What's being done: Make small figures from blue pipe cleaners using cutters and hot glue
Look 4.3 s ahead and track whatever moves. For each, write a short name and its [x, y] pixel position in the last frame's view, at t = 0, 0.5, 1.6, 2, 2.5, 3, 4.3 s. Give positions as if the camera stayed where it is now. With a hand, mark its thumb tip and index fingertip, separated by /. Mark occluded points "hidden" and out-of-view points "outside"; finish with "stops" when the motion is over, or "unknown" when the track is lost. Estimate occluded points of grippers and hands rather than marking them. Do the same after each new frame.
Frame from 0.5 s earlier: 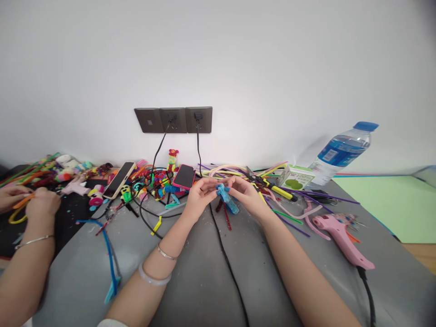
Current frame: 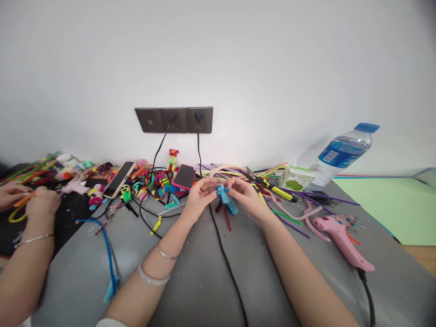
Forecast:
folded blue pipe cleaner piece: [223, 193] [223, 194] [221, 193] [218, 187] [221, 184] [225, 186] [230, 180]
left hand: [220, 192]/[216, 183] [220, 192]/[216, 183] [218, 190]/[213, 183] [215, 187]/[210, 182] [205, 179]/[204, 182] [209, 182]/[207, 187] [215, 185]/[212, 184]
right hand: [225, 188]/[229, 191] [224, 189]/[228, 192] [224, 186]/[226, 189] [218, 192]/[219, 187] [224, 186]/[225, 184] [231, 182]/[229, 185] [239, 173]/[235, 175]

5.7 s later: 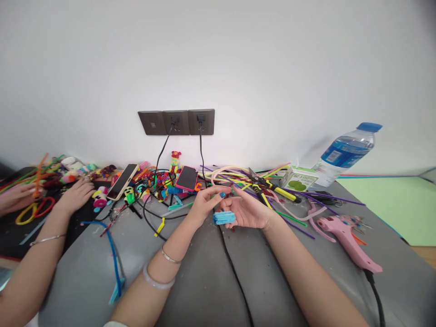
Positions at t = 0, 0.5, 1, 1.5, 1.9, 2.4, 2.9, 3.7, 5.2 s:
folded blue pipe cleaner piece: [224, 218] [219, 225] [222, 228] [226, 224] [232, 197] [235, 176] stops
left hand: [225, 193]/[230, 193] [226, 196]/[221, 198] [225, 198]/[223, 200] [209, 185]/[211, 194] [218, 190]/[218, 189] [210, 182]/[209, 196] [217, 194]/[217, 194] [215, 192]/[209, 193] [210, 187]/[207, 189]
right hand: [230, 184]/[225, 211] [222, 190]/[220, 218] [223, 194]/[222, 218] [227, 188]/[226, 216] [237, 176]/[229, 190] [244, 174]/[240, 173] [245, 175]/[244, 174] stops

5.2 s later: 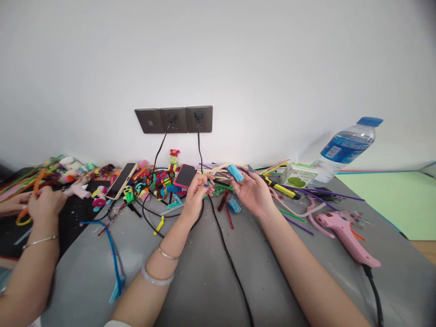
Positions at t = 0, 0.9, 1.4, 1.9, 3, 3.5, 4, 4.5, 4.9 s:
folded blue pipe cleaner piece: [235, 173] [224, 183] [220, 186] [218, 186] [218, 188] [216, 188] [216, 188] [219, 188] [221, 191]
folded blue pipe cleaner piece: [234, 205] [234, 205] [234, 205] [234, 205] [234, 205] [234, 205] [234, 205] [233, 202] [232, 193]
left hand: [209, 185]/[206, 187] [220, 192]/[213, 180] [221, 190]/[217, 182] [219, 190]/[215, 183] [218, 192]/[216, 178] [218, 192]/[215, 177] [215, 193]/[218, 176] [216, 194]/[221, 175] [221, 195]/[219, 176]
right hand: [245, 170]/[244, 171] [231, 183]/[228, 178] [227, 187]/[225, 180] [231, 180]/[223, 175] [237, 177]/[239, 171] [237, 178]/[239, 171] [239, 177]/[237, 174] [235, 207]/[230, 199] [236, 198]/[228, 189]

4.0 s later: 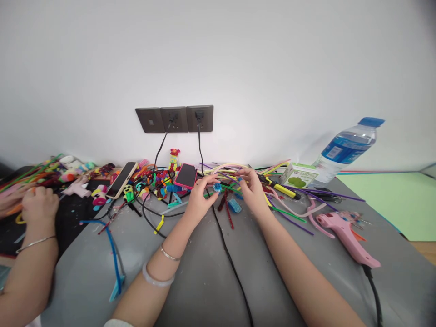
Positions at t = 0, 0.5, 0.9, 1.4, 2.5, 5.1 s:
folded blue pipe cleaner piece: [234, 205] [233, 202] [232, 193] [222, 195] [222, 192] [240, 198]
left hand: [215, 193]/[218, 175] [216, 193]/[221, 175] [221, 194]/[219, 175] [219, 189]/[212, 173] [215, 185]/[210, 172] [224, 195]/[223, 186]
right hand: [240, 177]/[237, 174] [235, 207]/[231, 199] [236, 198]/[228, 189] [226, 199]/[218, 185] [225, 194]/[219, 180] [273, 220]/[261, 235]

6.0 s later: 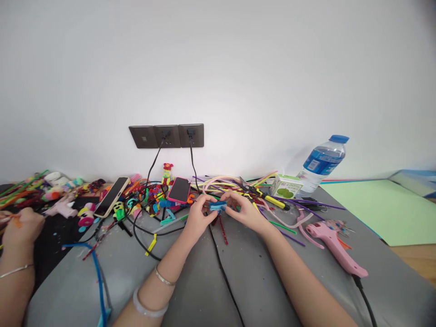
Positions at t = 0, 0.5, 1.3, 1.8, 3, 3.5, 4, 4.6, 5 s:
folded blue pipe cleaner piece: [217, 206] [220, 203] [219, 202] [228, 215] [226, 222] stops
bright yellow pipe cleaner: hidden hidden hidden [261, 183] [261, 183] [262, 181] [274, 177] [259, 189] [263, 184]
left hand: [217, 212]/[216, 203] [219, 208]/[214, 200] [216, 204]/[214, 199] [221, 215]/[223, 210] [212, 210]/[217, 207] [211, 210]/[217, 206] [209, 208]/[216, 204] [211, 210]/[213, 207] [206, 206]/[213, 204]
right hand: [224, 207]/[221, 203] [231, 195]/[222, 199] [227, 199]/[223, 198] [265, 181]/[265, 176] [241, 198]/[234, 197] [253, 183]/[250, 181] [287, 174]/[289, 172] [244, 186]/[235, 180] [254, 179]/[253, 186]

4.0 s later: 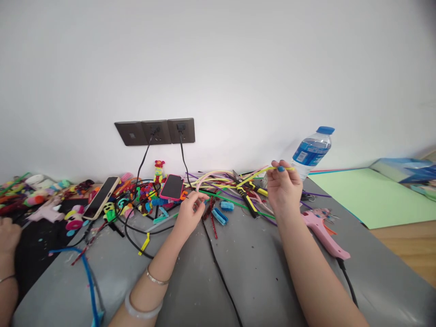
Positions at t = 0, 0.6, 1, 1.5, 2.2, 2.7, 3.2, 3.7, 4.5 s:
bright yellow pipe cleaner: [264, 171] [249, 183] [254, 178] [248, 167] stops
pale yellow pipe cleaner: [214, 176] [214, 176] [214, 176] [214, 176] [214, 177] [233, 165] [259, 168] [256, 181] [211, 184]
left hand: [202, 204]/[208, 200] [204, 206]/[206, 203] [199, 202]/[205, 201] [201, 200]/[206, 199] [205, 203]/[208, 202] [208, 204]/[206, 185] [206, 203]/[203, 183] [203, 199]/[205, 198] [200, 193]/[205, 199]
right hand: [276, 166]/[278, 164] [235, 181]/[227, 175] [245, 173]/[244, 180] [231, 184]/[223, 181] [223, 190]/[214, 184] [235, 179]/[226, 170] [262, 167]/[261, 162] [265, 167]/[268, 163] [227, 182]/[223, 194]

